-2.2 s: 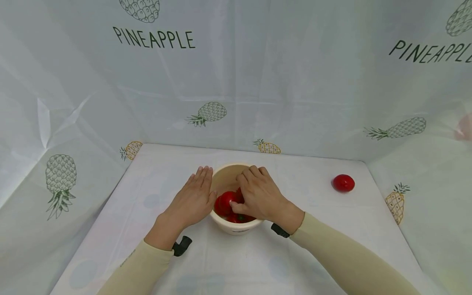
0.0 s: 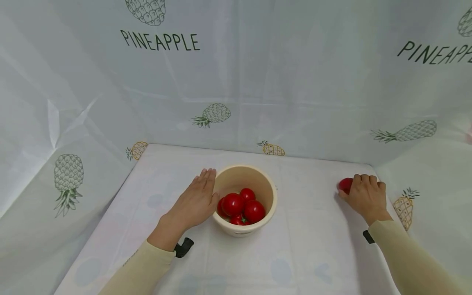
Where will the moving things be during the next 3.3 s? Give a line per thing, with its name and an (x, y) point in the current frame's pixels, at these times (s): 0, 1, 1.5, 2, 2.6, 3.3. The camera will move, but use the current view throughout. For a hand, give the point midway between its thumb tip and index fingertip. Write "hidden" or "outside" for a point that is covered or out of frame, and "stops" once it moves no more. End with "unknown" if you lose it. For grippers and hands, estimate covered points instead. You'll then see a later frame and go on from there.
red oval tomato: (348, 187) (348, 187) (341, 182) (312, 170) (263, 172) (251, 191)
right hand: (354, 191) (355, 193) (349, 187) (319, 171) (268, 170) (257, 181)

